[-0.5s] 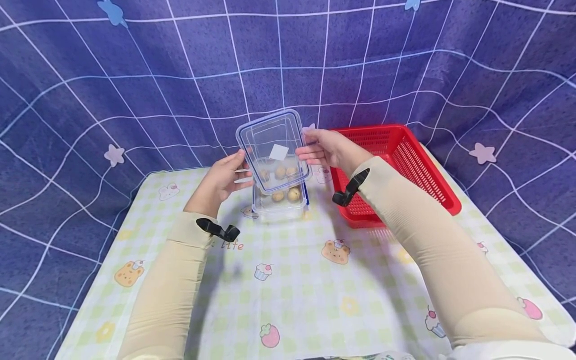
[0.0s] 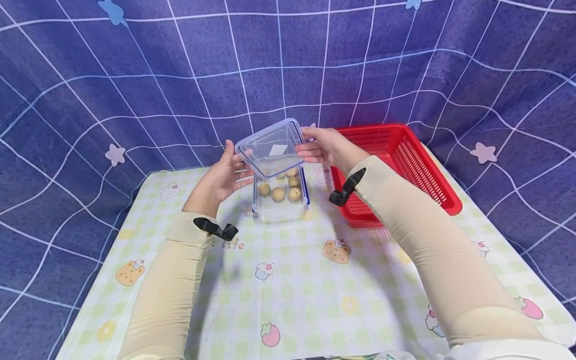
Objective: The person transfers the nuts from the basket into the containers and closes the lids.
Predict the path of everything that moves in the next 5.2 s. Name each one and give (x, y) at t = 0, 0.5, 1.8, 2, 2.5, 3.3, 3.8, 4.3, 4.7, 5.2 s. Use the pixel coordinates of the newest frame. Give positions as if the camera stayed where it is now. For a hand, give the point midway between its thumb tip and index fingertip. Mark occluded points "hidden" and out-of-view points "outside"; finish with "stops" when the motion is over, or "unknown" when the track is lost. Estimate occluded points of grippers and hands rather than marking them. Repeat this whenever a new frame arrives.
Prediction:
clear plastic lid with blue rim: (273, 149) (270, 154) (278, 172) (278, 173) (278, 178) stops
left hand: (236, 148) (229, 146) (234, 158) (235, 159) (237, 162) (248, 165) (251, 169) (256, 170) (253, 169) (245, 175)
right hand: (295, 133) (287, 142) (291, 172) (291, 173) (292, 178) (291, 165) (286, 162) (286, 165) (289, 164) (298, 170)

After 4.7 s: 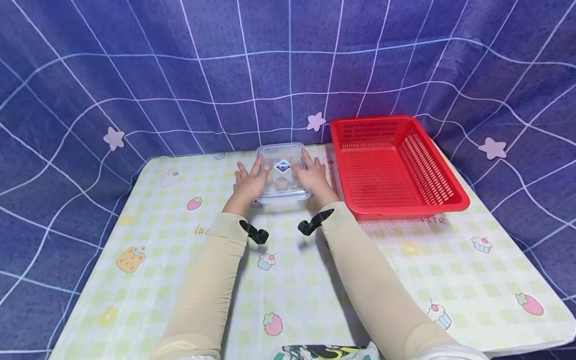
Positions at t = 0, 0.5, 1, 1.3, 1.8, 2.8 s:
left hand: (257, 159) (249, 164) (252, 174) (252, 174) (250, 171) (251, 164)
right hand: (293, 155) (303, 161) (300, 167) (301, 167) (299, 166) (299, 158)

